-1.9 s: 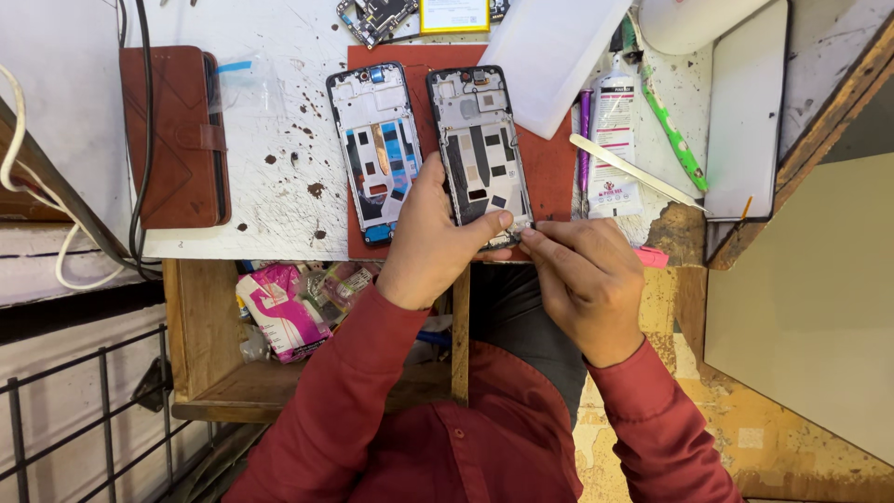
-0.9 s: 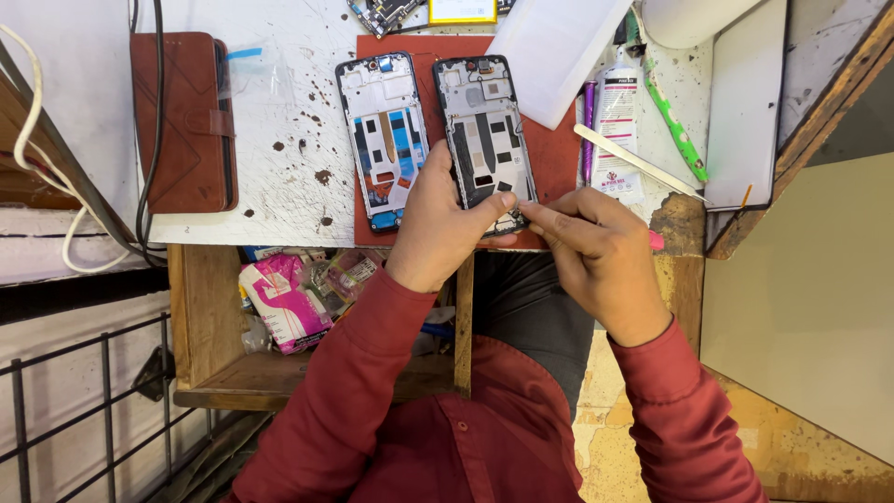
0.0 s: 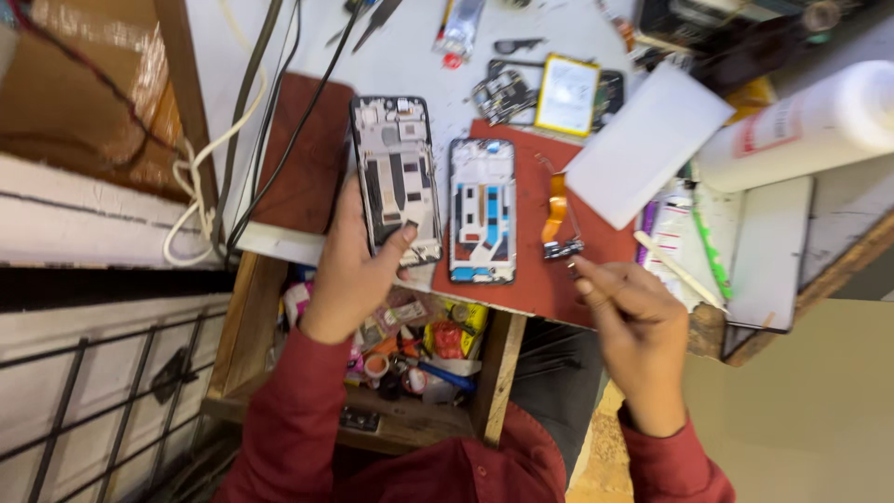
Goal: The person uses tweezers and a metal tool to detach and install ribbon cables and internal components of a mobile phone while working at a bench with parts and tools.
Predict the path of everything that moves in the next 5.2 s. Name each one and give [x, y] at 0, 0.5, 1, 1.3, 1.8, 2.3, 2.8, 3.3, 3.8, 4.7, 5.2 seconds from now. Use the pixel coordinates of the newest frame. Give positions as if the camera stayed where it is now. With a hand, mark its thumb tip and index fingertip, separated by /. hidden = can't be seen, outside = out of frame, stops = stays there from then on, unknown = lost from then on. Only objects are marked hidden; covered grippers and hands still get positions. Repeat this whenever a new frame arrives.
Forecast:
pink utility knife: [619, 319] [590, 315] [585, 322] [592, 326] [595, 328] [597, 330] [588, 239] [616, 268] stops
metal tweezers: [679, 271] [679, 271] [679, 271] [679, 271] [679, 271] [679, 271] [679, 271] [671, 261] [565, 312] [553, 320] [552, 317]
left hand: [413, 230]/[383, 166] [391, 228]/[347, 171] [400, 234]/[374, 205] [455, 273]/[463, 267] [468, 270]/[468, 268] [477, 265]/[470, 267] [468, 269]/[469, 269] [481, 269]/[480, 273] [479, 268]/[483, 265] [479, 264]/[482, 263] [478, 256]/[474, 261]
right hand: [587, 286]/[582, 259] [511, 301]/[483, 266] [506, 304]/[478, 262] [509, 301]/[480, 265] [499, 288]/[506, 257] [501, 287]/[506, 261] [595, 252]/[609, 221] [697, 284]/[697, 276] [543, 305]/[565, 302] [521, 298]/[540, 298] [518, 292]/[534, 294]

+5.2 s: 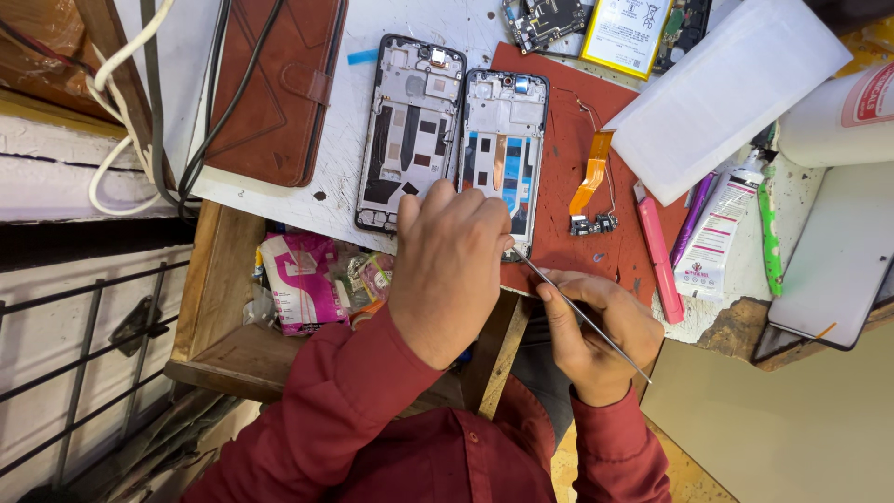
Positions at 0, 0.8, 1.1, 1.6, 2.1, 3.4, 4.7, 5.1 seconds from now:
metal tweezers: [583, 316] [827, 385] [773, 305] [741, 305] [574, 337] [591, 334] [583, 330] [581, 329]
left hand: [504, 235]/[498, 240] [419, 194]/[424, 180] [313, 182]/[314, 177] [408, 256]/[396, 241] [488, 278]/[481, 246] [488, 275]/[484, 249] [491, 275]/[487, 248] [509, 265]/[505, 261]
right hand: [546, 282]/[564, 286] [807, 355]/[790, 360] [739, 306]/[725, 318] [740, 308]/[678, 313] [535, 303]/[564, 305] [546, 295]/[573, 300] [538, 295]/[569, 301] [536, 296]/[566, 296]

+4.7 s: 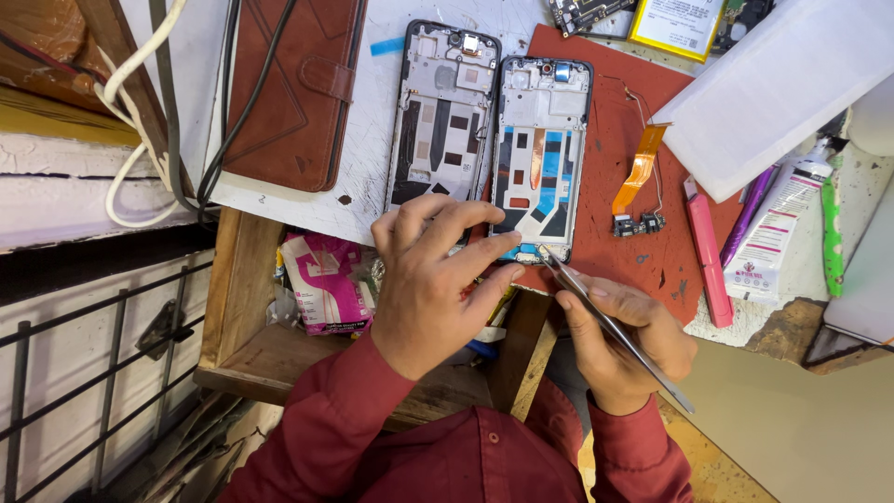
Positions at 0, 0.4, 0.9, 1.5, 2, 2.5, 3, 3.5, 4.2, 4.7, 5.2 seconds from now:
metal tweezers: [616, 330] [614, 329] [613, 327] [631, 315] [659, 250] [608, 374] [638, 267] [641, 237] [629, 228] [666, 231] [658, 199]
small circuit board with orange ribbon cable and wire: [636, 183] [636, 183] [636, 183] [636, 183] [635, 173] [600, 223] [557, 244] [558, 250] [550, 212] stops
small blue protective film: [518, 251] [516, 253] [513, 255] [438, 231] outside stops
left hand: [518, 271]/[514, 243] [538, 261]/[534, 257] [501, 256]/[495, 252] [429, 231]/[425, 227] [382, 97]/[371, 16] [588, 275]/[590, 226] [533, 234]/[541, 216] [538, 237]/[543, 224] [527, 261]/[536, 251] [533, 270]/[541, 254] [530, 270]/[536, 257]
right hand: [568, 291]/[601, 299] [565, 293]/[598, 293] [565, 288]/[596, 290] [588, 282]/[620, 284] [665, 245]/[663, 214] [644, 294]/[652, 278] [583, 261]/[600, 215] [579, 246]/[576, 233] [570, 246]/[579, 240] [600, 241]/[614, 213] [589, 208]/[594, 209]

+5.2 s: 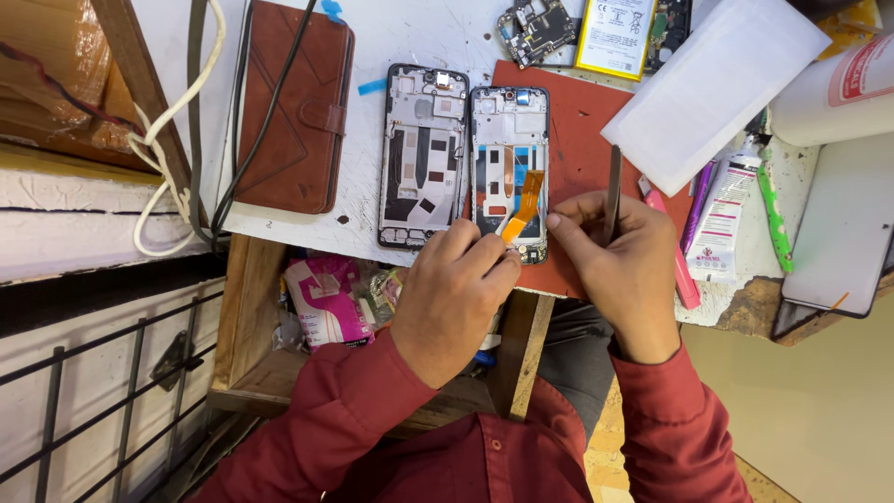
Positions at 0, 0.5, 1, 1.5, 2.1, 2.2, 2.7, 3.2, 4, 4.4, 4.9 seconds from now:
metal tweezers: [613, 203] [678, 253] [645, 266] [653, 263] [659, 262] [659, 263] [656, 260] [667, 269] [653, 262] stops
left hand: [506, 275]/[510, 263] [502, 274]/[509, 260] [503, 275]/[510, 258] [504, 273]/[511, 257] [504, 273]/[506, 266] [505, 272]/[508, 266] [514, 268]/[534, 241] [516, 268]/[531, 242] [511, 256]/[526, 238] stops
right hand: [554, 217]/[559, 217] [658, 239]/[623, 243] [603, 245]/[600, 242] [607, 241]/[601, 243] [613, 243]/[604, 248] [614, 242]/[605, 248] [609, 240]/[605, 243] [627, 244]/[622, 250] [611, 241]/[605, 244] [606, 243]/[601, 246] [613, 243]/[609, 247]

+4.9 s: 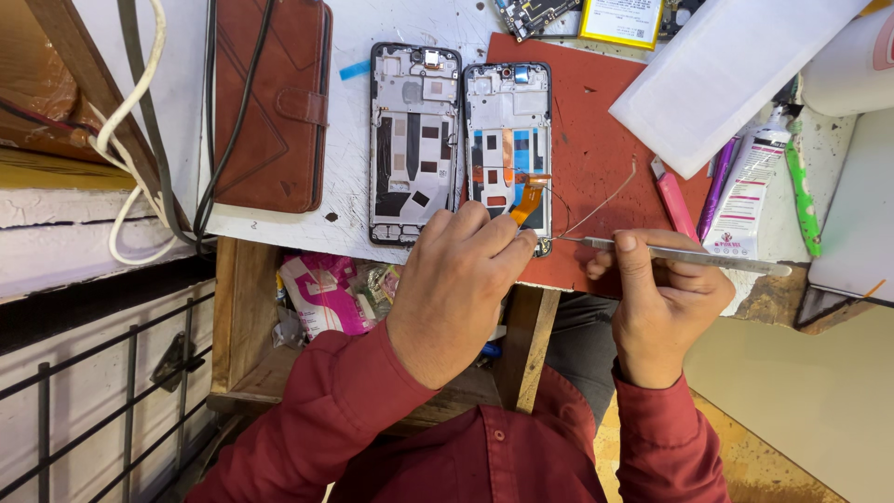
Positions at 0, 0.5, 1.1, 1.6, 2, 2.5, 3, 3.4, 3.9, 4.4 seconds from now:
metal tweezers: [673, 254] [687, 260] [664, 271] [672, 264] [676, 260] [672, 274] [660, 272] [602, 331] [599, 324] [605, 323]
right hand: [624, 234]/[619, 238] [638, 234]/[632, 240] [616, 242]/[614, 240] [621, 239]/[617, 242] [625, 241]/[620, 244] [627, 243]/[621, 244] [609, 245]/[606, 246] [576, 285]/[596, 292] [568, 278]/[584, 287] [574, 274]/[590, 281]

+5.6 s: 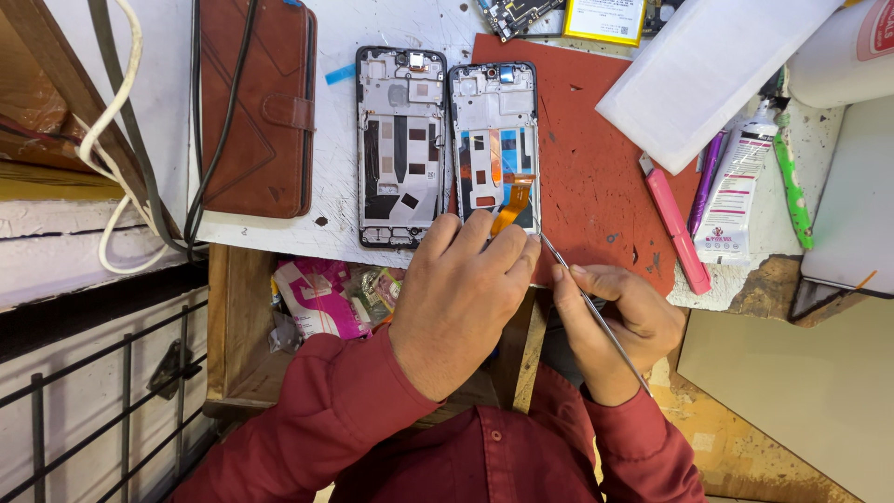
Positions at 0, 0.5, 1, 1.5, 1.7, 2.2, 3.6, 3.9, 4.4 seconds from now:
metal tweezers: [595, 313] [584, 309] [596, 250] [608, 192] [603, 192] [601, 189] [590, 152] stops
left hand: [516, 267]/[529, 231] [518, 266]/[528, 232] [513, 269]/[529, 236] [504, 262]/[526, 227] [503, 260]/[525, 229] [510, 262]/[519, 237] [505, 262]/[510, 246] [477, 219]/[494, 211] [532, 173]/[562, 79]
right hand: [563, 272]/[579, 274] [556, 269]/[575, 271] [633, 229]/[606, 247] [544, 222]/[547, 225] [544, 227]/[547, 223] [553, 234]/[546, 223] [539, 193]/[544, 192] stops

